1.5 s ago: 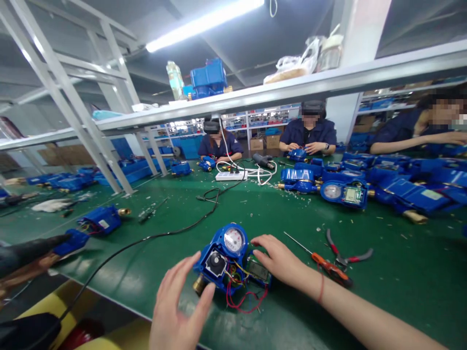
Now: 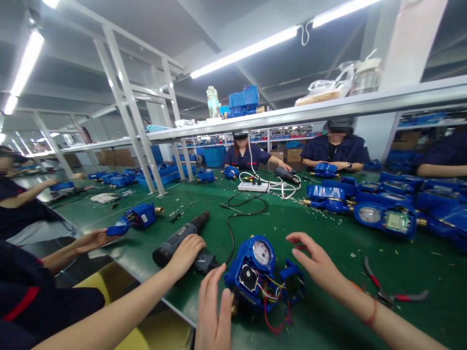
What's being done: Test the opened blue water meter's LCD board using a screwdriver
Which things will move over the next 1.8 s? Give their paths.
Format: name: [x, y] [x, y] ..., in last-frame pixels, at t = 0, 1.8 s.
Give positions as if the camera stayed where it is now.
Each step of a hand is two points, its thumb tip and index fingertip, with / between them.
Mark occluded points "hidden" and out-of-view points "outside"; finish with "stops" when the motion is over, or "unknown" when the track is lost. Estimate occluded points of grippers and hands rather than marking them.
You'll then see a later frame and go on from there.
left hand: [222, 288]/[224, 269] [393, 326]/[397, 322]

